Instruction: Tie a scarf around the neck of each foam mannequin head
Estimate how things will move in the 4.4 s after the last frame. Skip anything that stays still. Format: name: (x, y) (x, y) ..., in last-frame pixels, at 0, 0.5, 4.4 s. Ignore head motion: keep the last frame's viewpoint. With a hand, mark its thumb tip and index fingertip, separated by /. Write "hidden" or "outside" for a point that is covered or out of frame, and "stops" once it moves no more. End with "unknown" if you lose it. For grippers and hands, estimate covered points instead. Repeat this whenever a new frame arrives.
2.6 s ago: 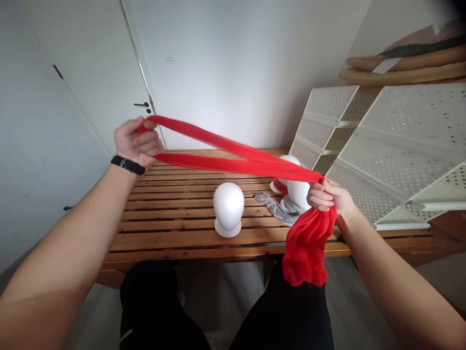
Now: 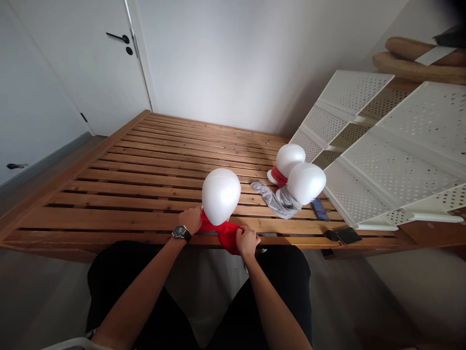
long red sheer scarf: (226, 234) (224, 236) (281, 240)
white foam mannequin head: (221, 195) (221, 195) (335, 213)
left hand: (203, 219)/(202, 215) (206, 222)/(203, 225) (250, 244)/(250, 239)
right hand: (242, 230)/(238, 230) (239, 230)/(236, 229) (328, 223)/(371, 209)

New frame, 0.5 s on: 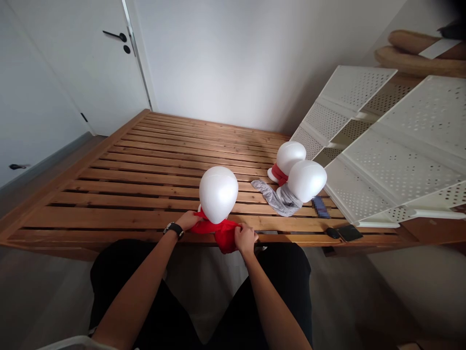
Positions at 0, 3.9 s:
long red sheer scarf: (224, 234) (281, 237)
white foam mannequin head: (218, 193) (330, 209)
left hand: (206, 220)/(203, 223) (251, 241)/(250, 237)
right hand: (240, 228)/(236, 227) (328, 220)/(371, 206)

